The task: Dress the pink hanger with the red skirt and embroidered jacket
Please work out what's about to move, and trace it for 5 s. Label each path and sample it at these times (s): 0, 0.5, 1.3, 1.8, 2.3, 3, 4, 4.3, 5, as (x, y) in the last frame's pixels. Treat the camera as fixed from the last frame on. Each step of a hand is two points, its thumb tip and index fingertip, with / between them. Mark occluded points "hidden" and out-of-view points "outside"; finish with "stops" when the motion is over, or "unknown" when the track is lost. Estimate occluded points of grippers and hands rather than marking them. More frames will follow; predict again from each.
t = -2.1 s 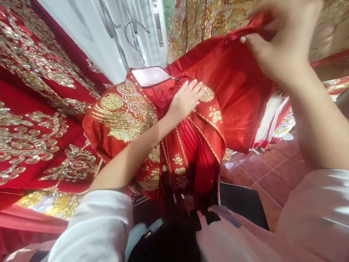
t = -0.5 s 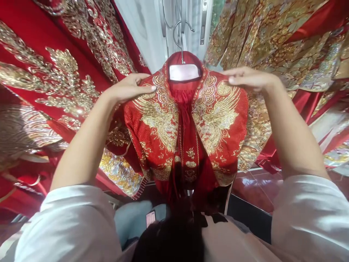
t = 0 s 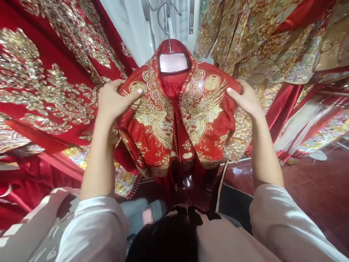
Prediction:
red gold-embroidered jacket: (177, 120) (178, 118) (183, 120) (182, 116) (184, 112) (188, 112) (179, 117) (181, 119) (183, 121)
left hand: (143, 93)/(133, 90) (138, 112)/(118, 100) (179, 160)/(180, 154) (174, 162)/(173, 156) (168, 162)/(169, 161) (169, 179)/(166, 177) (179, 172)/(179, 173) (182, 173)/(180, 170) (180, 175)/(177, 172)
right hand: (223, 93)/(227, 88) (230, 114)/(237, 108) (184, 156)/(184, 155) (180, 146)/(182, 143) (188, 146)/(190, 145) (199, 172)/(203, 171) (184, 175)/(187, 169) (184, 172)/(186, 170) (180, 171)/(184, 171)

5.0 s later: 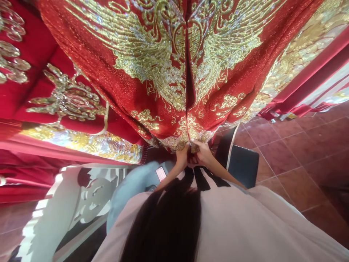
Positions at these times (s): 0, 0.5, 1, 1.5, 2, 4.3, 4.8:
red gold-embroidered jacket: (188, 73) (191, 71) (186, 65) (184, 67) (186, 68) (190, 70) (192, 62)
left hand: (189, 142)/(185, 139) (187, 142)/(185, 142) (190, 142)/(189, 141) (196, 142)/(194, 142) (194, 135)/(192, 135) outside outside
right hand: (191, 139)/(194, 138) (188, 143)/(190, 149) (191, 142)/(193, 145) (198, 141)/(199, 144) (192, 104)/(193, 102) outside unknown

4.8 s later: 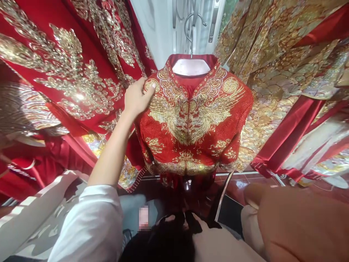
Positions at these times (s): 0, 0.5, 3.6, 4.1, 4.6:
red gold-embroidered jacket: (190, 120) (190, 121) hidden hidden (224, 202)
left hand: (157, 84)/(152, 88) (156, 85)/(153, 86) (146, 143)/(144, 142) (179, 137)/(177, 130) (182, 142)/(182, 143)

